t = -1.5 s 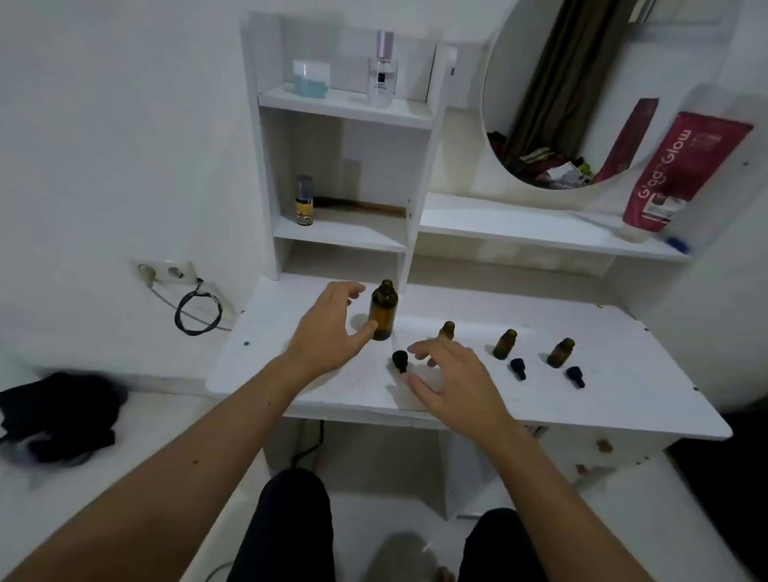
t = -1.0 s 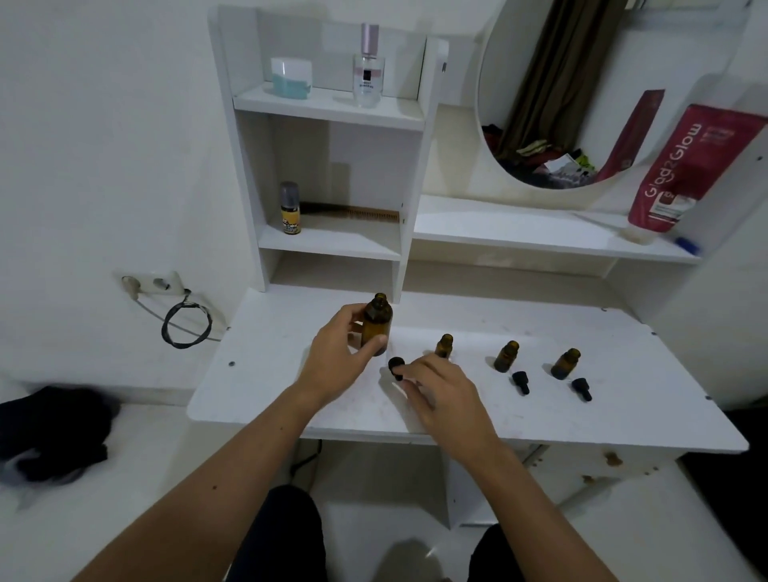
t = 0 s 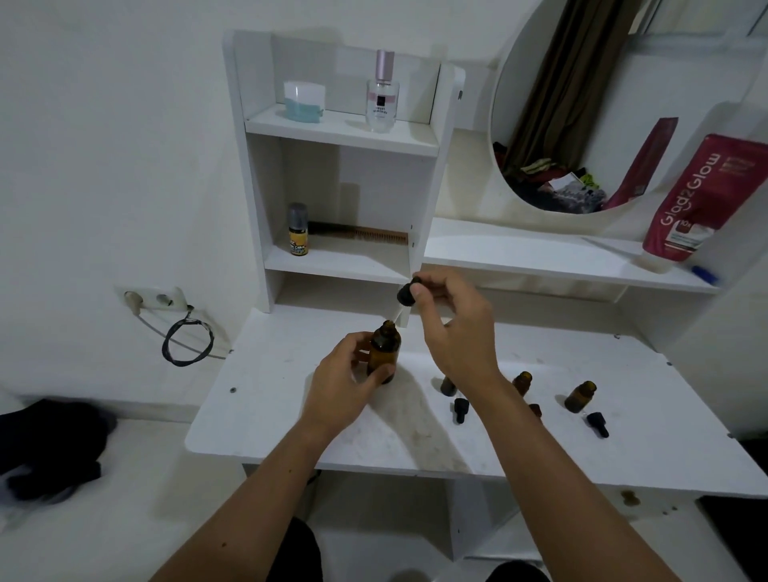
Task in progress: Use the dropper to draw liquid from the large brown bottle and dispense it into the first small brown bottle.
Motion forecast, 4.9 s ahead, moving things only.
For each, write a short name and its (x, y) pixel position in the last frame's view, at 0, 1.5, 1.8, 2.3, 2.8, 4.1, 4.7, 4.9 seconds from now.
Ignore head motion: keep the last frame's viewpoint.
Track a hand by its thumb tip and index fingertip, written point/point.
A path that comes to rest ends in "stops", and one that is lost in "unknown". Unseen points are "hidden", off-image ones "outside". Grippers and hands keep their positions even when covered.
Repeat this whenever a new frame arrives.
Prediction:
large glass dropper with black cap: (408, 294) (450, 287) (506, 321) (480, 343) (470, 350) (425, 274) (393, 308) (392, 320)
left hand: (392, 364)/(375, 338) (406, 389)/(380, 369) (458, 398)/(439, 363) (457, 383)/(453, 369) (456, 382)/(451, 369) (398, 371)/(363, 329) (394, 365)/(376, 337) (393, 365)/(375, 338)
right hand: (421, 288)/(418, 277) (466, 277)/(463, 270) (518, 312)/(516, 304) (491, 335)/(488, 329) (479, 342)/(472, 339) (442, 264)/(437, 255) (400, 297)/(396, 290) (401, 308)/(397, 307)

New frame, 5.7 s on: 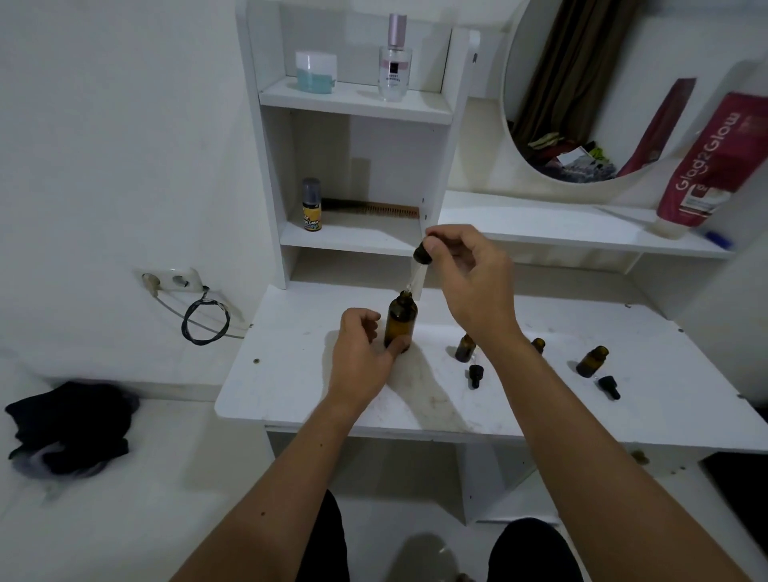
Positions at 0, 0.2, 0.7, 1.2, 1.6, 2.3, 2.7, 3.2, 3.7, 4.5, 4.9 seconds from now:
large glass dropper with black cap: (424, 253) (470, 246) (523, 292) (497, 301) (483, 316) (479, 312) (492, 295) (452, 255) (418, 269) (410, 286) (454, 253)
left hand: (407, 339)/(376, 318) (418, 351)/(397, 343) (475, 351)/(453, 321) (471, 351)/(464, 333) (469, 351)/(463, 334) (472, 351)/(464, 334) (468, 355)/(451, 327) (407, 341)/(380, 316) (406, 338)/(389, 314) (406, 338)/(391, 315) (410, 343)/(374, 309)
right hand: (432, 242)/(429, 233) (485, 235)/(482, 225) (537, 282)/(534, 273) (510, 292)/(506, 286) (493, 308)/(488, 307) (489, 305)/(485, 303) (498, 287)/(498, 280) (467, 249)/(466, 238) (425, 259)/(425, 251) (418, 278)/(416, 271) (466, 246)/(466, 236)

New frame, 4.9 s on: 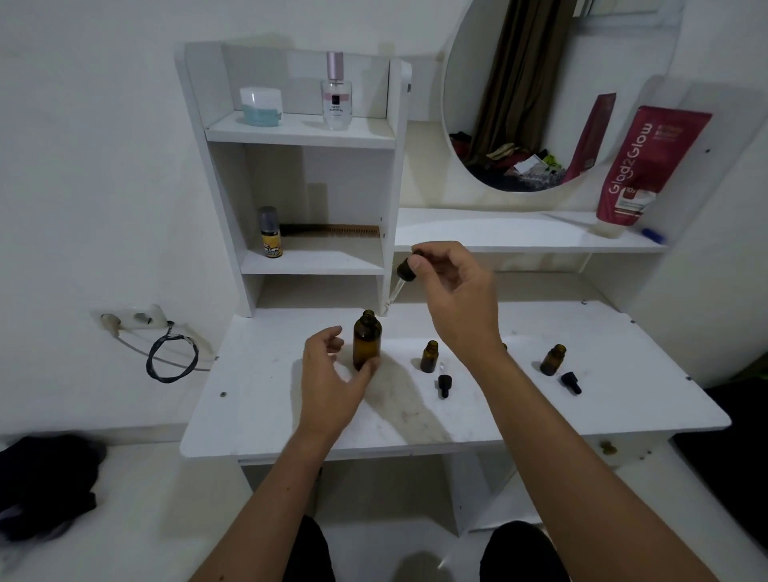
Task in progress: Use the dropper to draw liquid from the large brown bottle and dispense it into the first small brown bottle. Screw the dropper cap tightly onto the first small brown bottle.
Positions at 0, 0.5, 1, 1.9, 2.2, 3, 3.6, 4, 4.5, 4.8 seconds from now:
large glass dropper with black cap: (407, 270) (462, 298) (443, 327) (446, 321) (443, 290) (388, 272) (368, 314) stops
left hand: (377, 360)/(340, 330) (428, 369)/(411, 345) (435, 358)/(428, 343) (434, 357)/(422, 339) (421, 368)/(410, 355) (377, 355)/(354, 335) (376, 355)/(355, 335) (380, 363)/(340, 339) (429, 377)/(413, 347) (441, 364)/(422, 332)
right hand: (418, 263)/(417, 253) (471, 291)/(471, 283) (451, 318)/(449, 320) (452, 313)/(452, 308) (449, 279)/(452, 272) (399, 262)/(399, 255) (372, 304)/(373, 295) (412, 318)/(414, 306) (436, 383)/(453, 376) (440, 382)/(453, 378)

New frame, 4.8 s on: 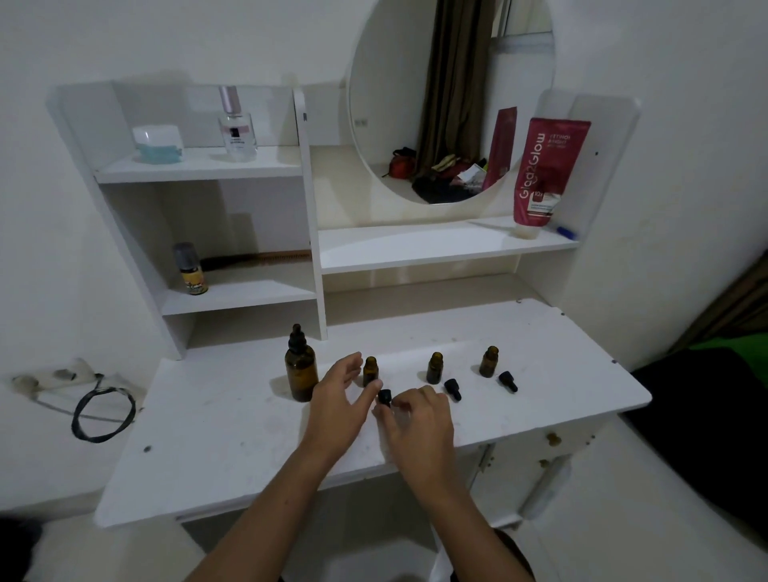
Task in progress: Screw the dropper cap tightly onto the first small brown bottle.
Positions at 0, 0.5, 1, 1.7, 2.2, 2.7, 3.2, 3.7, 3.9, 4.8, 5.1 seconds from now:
small black dropper cap: (384, 397) (392, 393) (397, 345) (370, 362) (371, 359) (370, 363) (370, 357) (365, 355) (370, 359) stops
left hand: (380, 382)/(359, 352) (372, 375)/(367, 360) (372, 376)/(367, 360) (370, 377)/(369, 363) (371, 377)/(371, 363) (372, 377)/(370, 362) (370, 372)/(369, 358) (366, 371)/(364, 357) (369, 374)/(366, 360) (371, 377)/(369, 366) (371, 383)/(360, 362)
right hand: (380, 401)/(395, 394) (393, 398)/(399, 400) (410, 343)/(405, 331) (377, 355)/(372, 341) (372, 358)/(372, 343) (378, 356)/(371, 342) (375, 354)/(371, 341) (369, 351)/(368, 335) (380, 358)/(370, 343) (372, 364)/(372, 354) (369, 361)/(372, 342)

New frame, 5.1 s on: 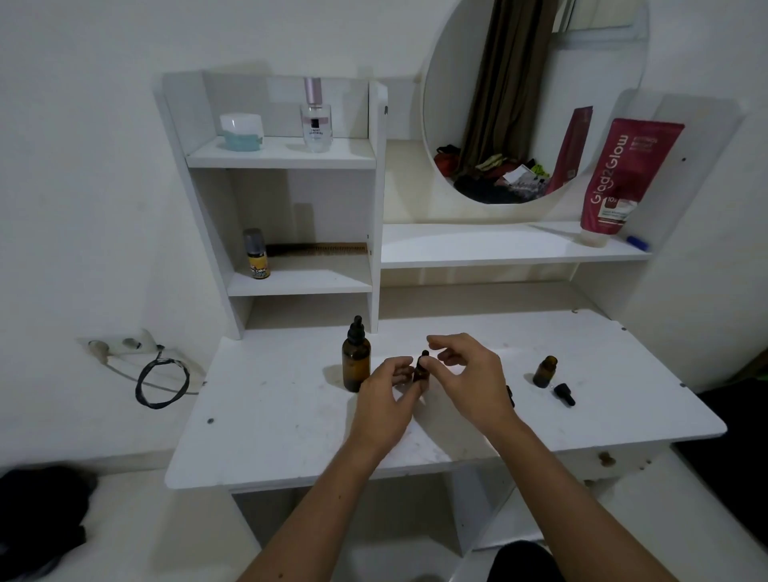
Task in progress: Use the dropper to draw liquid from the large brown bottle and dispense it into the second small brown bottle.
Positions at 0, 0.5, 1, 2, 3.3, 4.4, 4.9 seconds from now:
large glass dropper with black cap: (356, 329) (356, 329) (355, 333) (419, 299) (509, 340) (511, 333) (477, 317)
left hand: (424, 381)/(413, 359) (361, 381)/(334, 360) (365, 375)/(349, 355) (390, 398)/(355, 375) (492, 376)/(489, 362) (491, 381)/(474, 356) (439, 410)/(433, 391)
right hand: (424, 359)/(428, 340) (369, 332)/(368, 314) (361, 324)/(357, 321) (432, 291)/(429, 278) (511, 334)/(508, 329) (517, 327)/(510, 320) (487, 306)/(485, 295)

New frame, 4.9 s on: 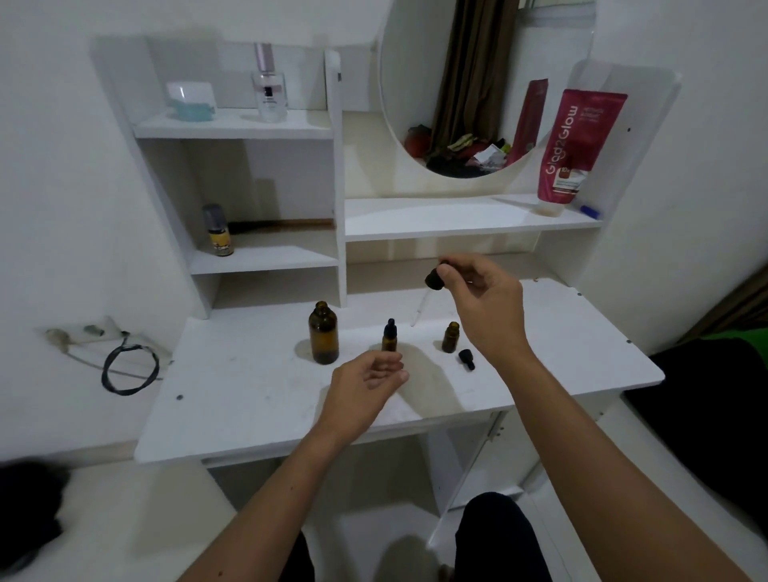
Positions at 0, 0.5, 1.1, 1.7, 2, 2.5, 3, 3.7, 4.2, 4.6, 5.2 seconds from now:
large glass dropper with black cap: (434, 280) (347, 251) (321, 298) (319, 301) (325, 268) (420, 285) (486, 285) (471, 296) (462, 309) (462, 308) (461, 284)
left hand: (405, 373)/(400, 357) (333, 352)/(296, 330) (333, 346)/(314, 328) (332, 346)/(310, 326) (329, 348)/(297, 328) (410, 371)/(397, 364) (463, 349)/(440, 327) (458, 339)/(451, 331) (458, 339)/(452, 330) (459, 340)/(454, 331) (444, 357)/(436, 339)
right hand: (445, 271)/(443, 260) (359, 242)/(355, 233) (325, 289)/(322, 283) (323, 291)/(320, 285) (332, 258)/(330, 249) (430, 277)/(428, 266) (499, 278)/(496, 269) (480, 289)/(477, 282) (470, 301)/(465, 299) (472, 300)/(466, 302) (471, 274)/(469, 268)

